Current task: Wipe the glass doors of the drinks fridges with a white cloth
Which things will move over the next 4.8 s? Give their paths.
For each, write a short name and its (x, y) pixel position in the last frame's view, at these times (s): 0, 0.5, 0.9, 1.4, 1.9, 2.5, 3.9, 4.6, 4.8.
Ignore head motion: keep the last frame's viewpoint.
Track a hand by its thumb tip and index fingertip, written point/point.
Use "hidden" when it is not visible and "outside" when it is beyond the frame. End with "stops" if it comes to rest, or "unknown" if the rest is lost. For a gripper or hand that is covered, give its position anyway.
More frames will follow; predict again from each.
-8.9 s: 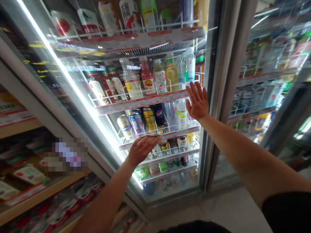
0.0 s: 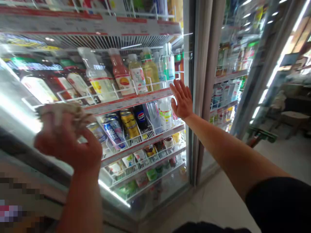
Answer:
crumpled white cloth: (66, 116) (140, 124) (146, 117) (155, 107) (156, 113) (157, 127) (179, 94) (136, 99) (121, 145)
left hand: (93, 133)/(72, 118) (137, 134)/(143, 123) unknown
right hand: (173, 99)/(170, 83) (173, 99)/(170, 84) (173, 99)/(169, 83) (173, 100)/(168, 85) (163, 115)/(154, 111) (163, 131)/(157, 124) (176, 101)/(179, 88) (142, 113)/(133, 98) (134, 144)/(116, 144)

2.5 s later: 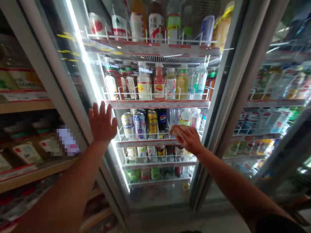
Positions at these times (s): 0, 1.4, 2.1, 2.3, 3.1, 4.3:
crumpled white cloth: (174, 131) (202, 108) (165, 103) (143, 134) (157, 127) (177, 144)
right hand: (178, 135)/(174, 128) (197, 113)/(203, 102) (165, 115)/(162, 102) (151, 137)/(140, 132) (164, 133)/(156, 128) (182, 148)/(177, 143)

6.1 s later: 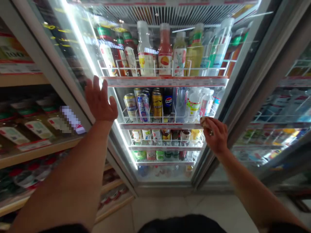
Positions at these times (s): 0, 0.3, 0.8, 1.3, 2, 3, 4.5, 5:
crumpled white cloth: (205, 122) (185, 150) (184, 131) (175, 118) (148, 119) (125, 79) (174, 110) (174, 135)
right hand: (205, 129)/(205, 121) (191, 150)/(186, 146) (188, 134)/(185, 127) (181, 124)/(177, 115) (155, 122)/(145, 114) (138, 86)/(124, 71) (179, 116)/(173, 107) (176, 140)/(170, 135)

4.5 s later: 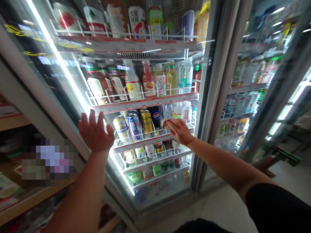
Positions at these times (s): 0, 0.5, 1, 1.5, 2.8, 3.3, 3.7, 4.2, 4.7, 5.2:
crumpled white cloth: (167, 124) (170, 145) (194, 106) (227, 104) (255, 57) (270, 50) (265, 60) (269, 59) (273, 57) (262, 68)
left hand: (110, 126)/(101, 113) (111, 127)/(100, 112) (155, 128)/(146, 117) (188, 132)/(184, 122) (237, 100)/(253, 87) (249, 70)/(249, 57) (250, 69)/(248, 58) (247, 71)/(247, 58) (246, 75)/(244, 64) (238, 88)/(237, 78)
right hand: (171, 128)/(165, 121) (172, 149)/(167, 146) (199, 110)/(194, 102) (229, 107)/(228, 99) (257, 63)/(256, 56) (270, 55)/(272, 46) (265, 64)/(264, 57) (267, 65)/(270, 55) (270, 64)/(271, 55) (263, 74)/(263, 65)

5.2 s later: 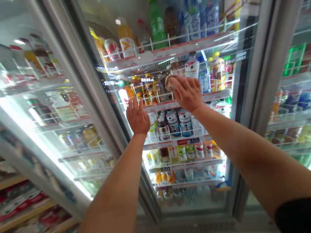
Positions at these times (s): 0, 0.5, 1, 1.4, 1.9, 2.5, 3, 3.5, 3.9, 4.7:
crumpled white cloth: (171, 83) (189, 91) (180, 87) (151, 111) (154, 110) (163, 89) (158, 76) (150, 72) (167, 90) (140, 86)
left hand: (144, 112)/(141, 100) (145, 112)/(142, 99) (145, 112)/(142, 99) (154, 116)/(149, 104) (152, 116)/(147, 102) (161, 98)/(164, 88) (160, 88)/(161, 78) (152, 85)/(155, 74) (167, 98)/(168, 91) (147, 101)/(146, 88)
right hand: (176, 91)/(172, 79) (193, 98)/(187, 89) (183, 94)/(178, 84) (155, 114)/(145, 107) (190, 100)/(181, 88) (190, 101)/(181, 89) (190, 102)/(181, 90) (190, 101)/(181, 90) (190, 102)/(181, 90) (194, 103)/(181, 90)

